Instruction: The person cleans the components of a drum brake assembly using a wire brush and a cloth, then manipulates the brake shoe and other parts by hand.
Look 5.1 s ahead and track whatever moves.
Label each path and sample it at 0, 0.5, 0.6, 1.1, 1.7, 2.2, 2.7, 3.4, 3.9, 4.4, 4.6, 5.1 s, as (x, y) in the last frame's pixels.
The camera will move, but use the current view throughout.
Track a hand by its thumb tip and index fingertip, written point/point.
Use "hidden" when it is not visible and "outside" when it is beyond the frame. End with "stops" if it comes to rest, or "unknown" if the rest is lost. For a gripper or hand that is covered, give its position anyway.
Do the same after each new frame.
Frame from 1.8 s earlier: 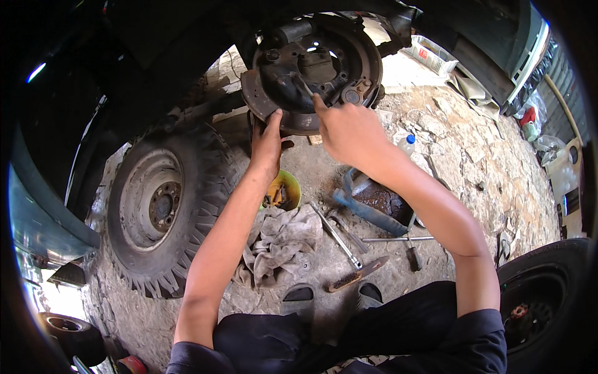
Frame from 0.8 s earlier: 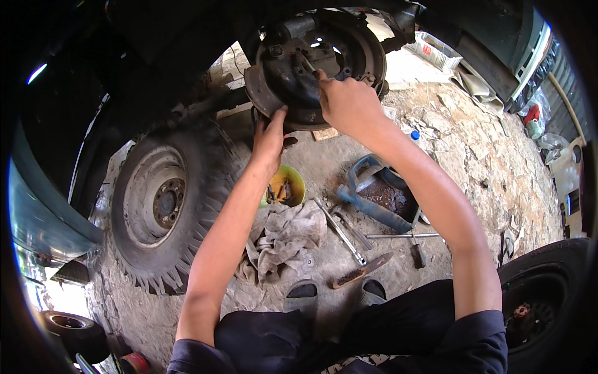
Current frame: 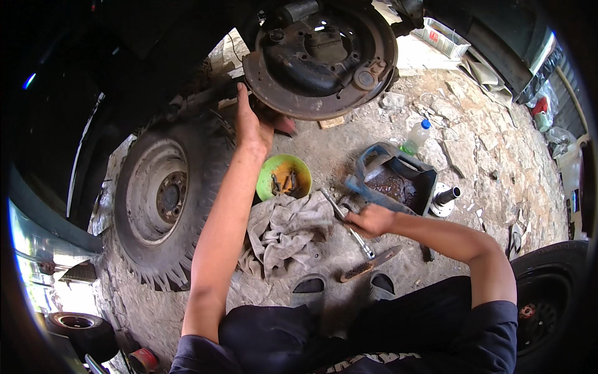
small wire brush: (349, 223) (339, 227) (335, 224) (315, 79) (266, 72) (258, 62) (262, 81) (280, 86) (299, 90) (302, 91) (294, 85) (317, 97)
left hand: (240, 83)/(264, 82) (241, 77)/(259, 76) (233, 84)/(257, 79) (239, 73)/(268, 59) (243, 74)/(264, 58) (243, 70)/(267, 55) (242, 73)/(264, 57) (242, 75)/(265, 62) (240, 75)/(262, 59) (234, 74)/(256, 61) (237, 74)/(258, 62) (238, 73)/(261, 60)
right hand: (351, 228)/(349, 220) (356, 232)/(356, 226) (354, 229)/(352, 223) (357, 99)/(347, 94) (308, 116)/(286, 89) (296, 100)/(286, 74) (302, 117)/(291, 90) (322, 120)/(304, 100) (334, 120)/(321, 114) (322, 131)/(311, 114) (314, 130)/(313, 124) (348, 121)/(340, 119)

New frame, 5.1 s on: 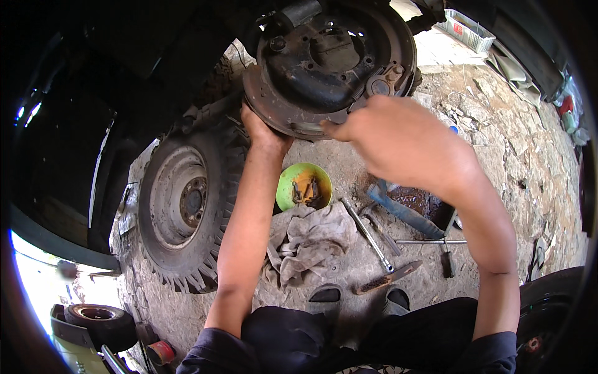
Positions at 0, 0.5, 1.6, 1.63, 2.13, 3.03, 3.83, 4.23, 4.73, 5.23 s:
drum brake backing plate assembly with shoes: (331, 66) (334, 66) (331, 64) (333, 62) (331, 61) (335, 61) (329, 58) (334, 54) (339, 62) (326, 58)
small wire brush: (315, 127) (322, 119) (374, 118) (367, 119) (371, 242) (361, 244) stops
left hand: (247, 84)/(272, 67) (251, 83)/(272, 65) (250, 95)/(273, 71) (250, 95)/(273, 70) (250, 94)/(278, 71) (253, 93)/(279, 72) (246, 76)/(282, 53) (262, 59)/(293, 51) (279, 70)/(294, 62) (250, 66)/(269, 60)
right hand: (364, 140)/(356, 136) (375, 126)/(349, 120) (412, 116)/(393, 111) (405, 118)/(386, 113) (387, 237)/(380, 232) (363, 247)/(365, 239) (302, 130)/(300, 89) (304, 127)/(299, 101) (409, 35)/(411, 58) (403, 36)/(408, 64)

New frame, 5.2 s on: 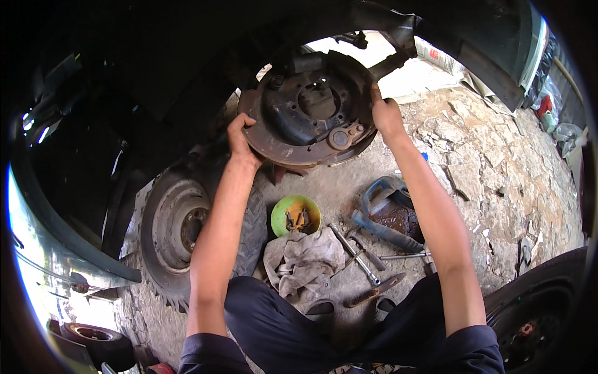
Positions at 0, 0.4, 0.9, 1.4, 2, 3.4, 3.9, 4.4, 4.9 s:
drum brake backing plate assembly with shoes: (310, 108) (313, 109) (310, 109) (310, 109) (317, 116) (359, 185) (372, 184) (377, 186) (387, 198)
left hand: (251, 118)/(265, 111) (254, 115)/(265, 112) (268, 109)/(257, 118) (247, 104)/(245, 113) (262, 113)/(254, 119) (306, 174)/(319, 148) (299, 166)/(320, 142) (282, 165)/(287, 167) (321, 158)/(312, 152)
right hand: (372, 84)/(379, 105) (366, 80)/(366, 100) (364, 77)/(368, 96) (364, 81)/(372, 104) (372, 94)/(375, 108) (378, 182)/(355, 194) (361, 204)/(344, 219) (354, 220)/(342, 240) (353, 233)/(327, 256)

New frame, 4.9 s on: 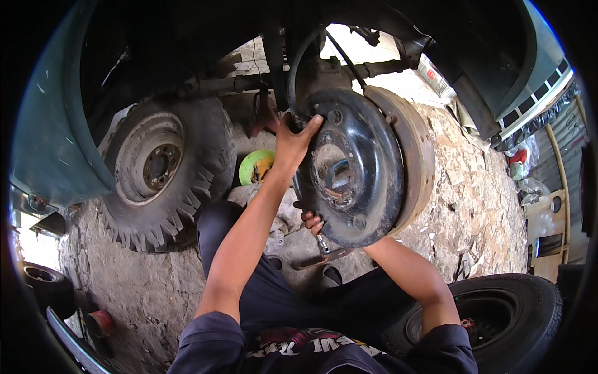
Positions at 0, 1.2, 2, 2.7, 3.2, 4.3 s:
drum brake backing plate assembly with shoes: (363, 166) (329, 181) (340, 188) (343, 187) (343, 189) (334, 180)
left hand: (319, 115)/(308, 111) (321, 142)/(341, 159) (336, 153)/(335, 179) (337, 164)/(344, 182) (341, 167)/(346, 187) (314, 146)/(340, 159)
right hand: (324, 191)/(296, 207) (371, 137)/(360, 147) (358, 168)/(359, 180) (372, 159)/(366, 165) (376, 154)/(369, 162) (401, 139)/(393, 163)

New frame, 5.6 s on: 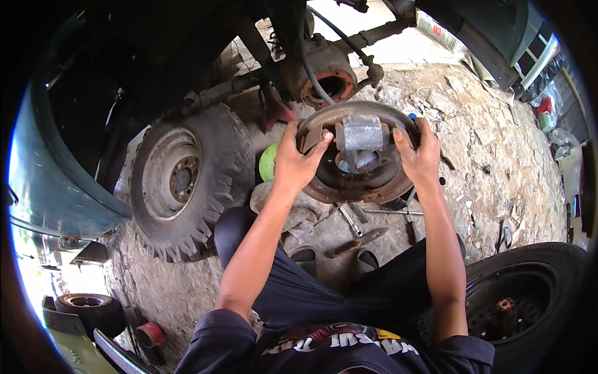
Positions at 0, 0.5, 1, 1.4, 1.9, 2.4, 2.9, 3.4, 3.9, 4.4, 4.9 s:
drum brake backing plate assembly with shoes: (357, 152) (357, 163) (348, 159) (338, 152) (351, 147) (357, 152) (348, 148) (357, 147) (359, 148) (351, 149) (352, 143)
left hand: (332, 135)/(311, 125) (299, 119)/(310, 113) (310, 121)/(303, 138) (300, 120)/(296, 130) (327, 133)/(328, 122) (343, 153)/(356, 118) (325, 154)/(321, 112) (324, 149)/(312, 105) (324, 152)/(312, 108) (325, 141)/(313, 95) (297, 106)/(289, 117)
right hand: (391, 129)/(410, 124) (401, 115)/(406, 134) (378, 127)/(390, 131) (358, 147)/(378, 124) (358, 156)/(381, 120) (373, 164)/(377, 125) (380, 151)/(385, 125) (415, 128)/(429, 115) (408, 126)/(419, 112) (401, 124)/(408, 119) (403, 121)/(411, 120)

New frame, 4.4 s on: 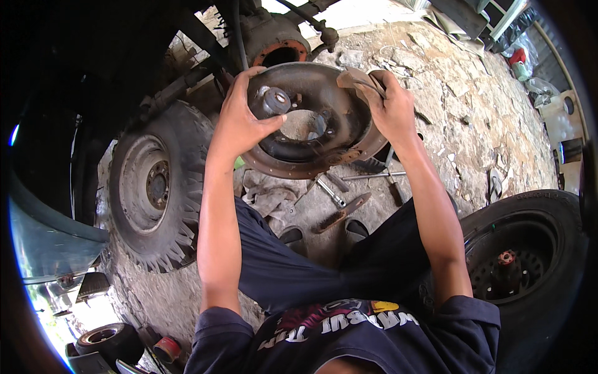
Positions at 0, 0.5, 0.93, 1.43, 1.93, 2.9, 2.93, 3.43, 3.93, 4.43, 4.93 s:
drum brake backing plate assembly with shoes: (313, 120) (315, 114) (283, 84) (276, 32) (271, 35) (274, 31) (274, 32) (274, 31) (268, 32) stops
left hand: (283, 116)/(262, 71) (250, 86)/(247, 99) (235, 63)/(210, 65) (232, 8)/(223, 19) (226, 10)/(220, 25) outside/(223, 10) outside/(223, 11) outside/(217, 9) (222, 24)/(209, 25) (218, 28)/(216, 31) (215, 39)/(208, 49)
right hand: (364, 84)/(371, 78) (365, 81)/(375, 79) (338, 25)/(354, 38) outside outside outside outside outside (330, 26)/(340, 35) (316, 28)/(319, 38) (313, 36)/(314, 44)

